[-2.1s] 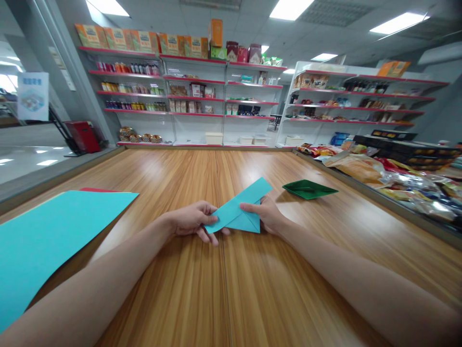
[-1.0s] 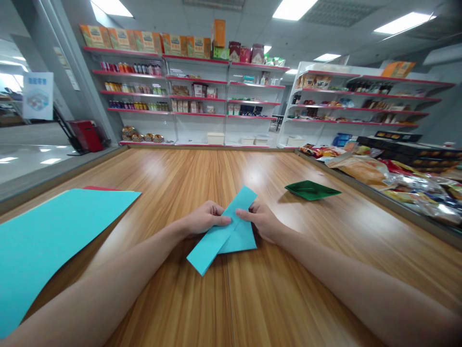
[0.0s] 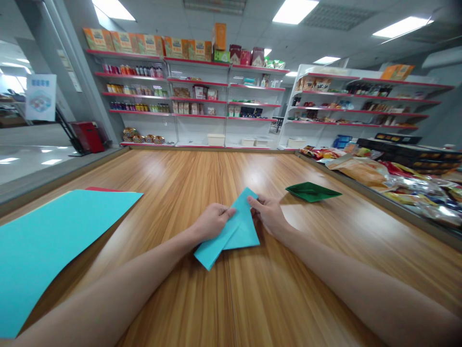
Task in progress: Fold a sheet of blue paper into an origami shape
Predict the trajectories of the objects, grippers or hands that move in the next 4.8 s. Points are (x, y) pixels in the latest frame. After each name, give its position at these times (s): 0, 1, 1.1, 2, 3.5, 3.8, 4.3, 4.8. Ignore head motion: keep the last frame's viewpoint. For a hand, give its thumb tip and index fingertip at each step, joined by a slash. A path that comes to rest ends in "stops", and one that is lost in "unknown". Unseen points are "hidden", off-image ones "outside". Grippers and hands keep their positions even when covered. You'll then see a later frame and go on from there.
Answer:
folded blue paper: (235, 229) (219, 196) (218, 196) (235, 193) (232, 209) (237, 208) stops
left hand: (236, 209)/(221, 219) (228, 210)/(226, 205) (227, 207)/(226, 204) (240, 206)/(234, 185) (228, 208)/(239, 194) (228, 197)/(233, 182) (239, 227)/(234, 197) (242, 236)/(231, 200)
right hand: (248, 198)/(248, 201) (237, 225)/(231, 230) (234, 224)/(227, 219) (237, 221)/(239, 189) (238, 225)/(234, 196) (242, 222)/(237, 198) (248, 209)/(242, 193) (238, 239)/(242, 195)

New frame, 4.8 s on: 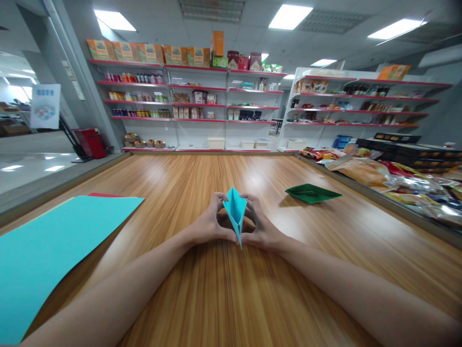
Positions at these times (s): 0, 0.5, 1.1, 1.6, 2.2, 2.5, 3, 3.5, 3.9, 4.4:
folded blue paper: (235, 212) (234, 210) (235, 205) (239, 214) (246, 219) (252, 223) (252, 224) (253, 227) stops
left hand: (240, 240)/(229, 204) (237, 230)/(224, 206) (240, 218)/(229, 197) (243, 199)/(241, 197) (243, 205)/(245, 209) (244, 206)/(245, 211) (246, 211)/(244, 221) (247, 210)/(245, 219) stops
right hand: (236, 242)/(240, 200) (234, 231)/(241, 202) (236, 230)/(240, 195) (246, 206)/(244, 202) (260, 188)/(255, 204) (258, 192)/(267, 209) (258, 198)/(268, 207) (259, 198)/(268, 208) (257, 198)/(266, 207) (256, 198)/(263, 207)

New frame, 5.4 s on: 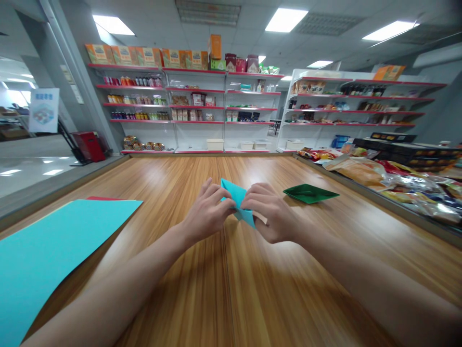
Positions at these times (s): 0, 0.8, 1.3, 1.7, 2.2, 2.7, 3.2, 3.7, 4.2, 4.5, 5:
folded blue paper: (238, 201) (226, 209) (235, 225) (232, 230) (236, 239) (229, 235) (231, 240) (230, 240) (231, 243) (233, 241) (236, 240)
left hand: (234, 209)/(235, 208) (216, 210)/(224, 193) (223, 223)/(235, 207) (226, 219)/(231, 209) (230, 210)/(230, 219) (224, 203)/(225, 213) (231, 206)/(236, 212) (230, 207)/(235, 213) (232, 211)/(237, 215) (234, 210)/(236, 216) (241, 230)/(249, 216)
right hand: (254, 218)/(242, 214) (229, 247)/(223, 239) (244, 213)/(244, 195) (243, 215)/(231, 201) (240, 221)/(229, 202) (237, 215)/(225, 210) (234, 223)/(233, 223) (233, 223)/(236, 230) (229, 229)/(228, 232) (227, 233)/(232, 232) (239, 221)/(234, 218)

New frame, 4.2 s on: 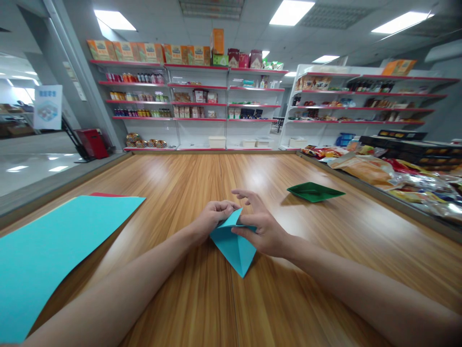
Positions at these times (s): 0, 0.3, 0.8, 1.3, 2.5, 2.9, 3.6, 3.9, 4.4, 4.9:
folded blue paper: (235, 241) (237, 239) (240, 238) (241, 232) (237, 217) (242, 217) (237, 199) stops
left hand: (236, 208)/(241, 213) (239, 208)/(241, 213) (246, 228)/(254, 214) (243, 225)/(253, 220) (243, 240)/(253, 225) (243, 234)/(247, 211) (230, 204)/(225, 200) (232, 204)/(232, 203) stops
right hand: (234, 227)/(232, 230) (231, 231)/(236, 230) (243, 219)/(238, 216) (246, 219)/(237, 213) (253, 215)/(242, 209) (249, 214)/(247, 198) (244, 207)/(245, 213) (244, 208)/(246, 221) (244, 208)/(245, 223) (245, 206)/(247, 217)

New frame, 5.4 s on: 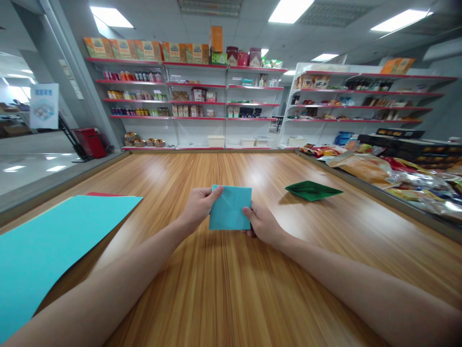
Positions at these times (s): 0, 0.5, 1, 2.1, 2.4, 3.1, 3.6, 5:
folded blue paper: (230, 207) (232, 206) (227, 202) (227, 247) (238, 198) (234, 203) (235, 222) (227, 246)
left hand: (223, 189)/(220, 204) (231, 195)/(230, 203) (223, 188)/(226, 196) (226, 188)/(219, 211) (245, 204)/(237, 213) (223, 193)/(224, 210) (224, 193)/(221, 210) (234, 203)/(225, 228)
right hand: (242, 207)/(243, 216) (243, 207)/(244, 215) (241, 212)/(242, 223) (222, 276)/(237, 284) (240, 228)/(246, 238) (235, 216)/(242, 234) (240, 214)/(251, 231) (232, 253)/(241, 255)

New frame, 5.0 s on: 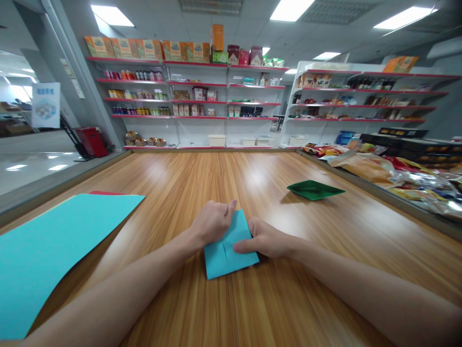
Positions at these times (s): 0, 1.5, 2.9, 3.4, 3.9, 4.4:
folded blue paper: (231, 245) (231, 238) (234, 196) (236, 214) (235, 233) (235, 234)
left hand: (238, 202)/(228, 226) (238, 206)/(226, 221) (220, 187)/(229, 194) (228, 202)/(232, 200) (236, 206)/(236, 220) (232, 196)/(226, 215)
right hand: (237, 251)/(245, 253) (230, 234)/(236, 241) (246, 206)/(241, 203) (247, 202)/(242, 206) (244, 216)/(248, 228) (245, 217)/(246, 228)

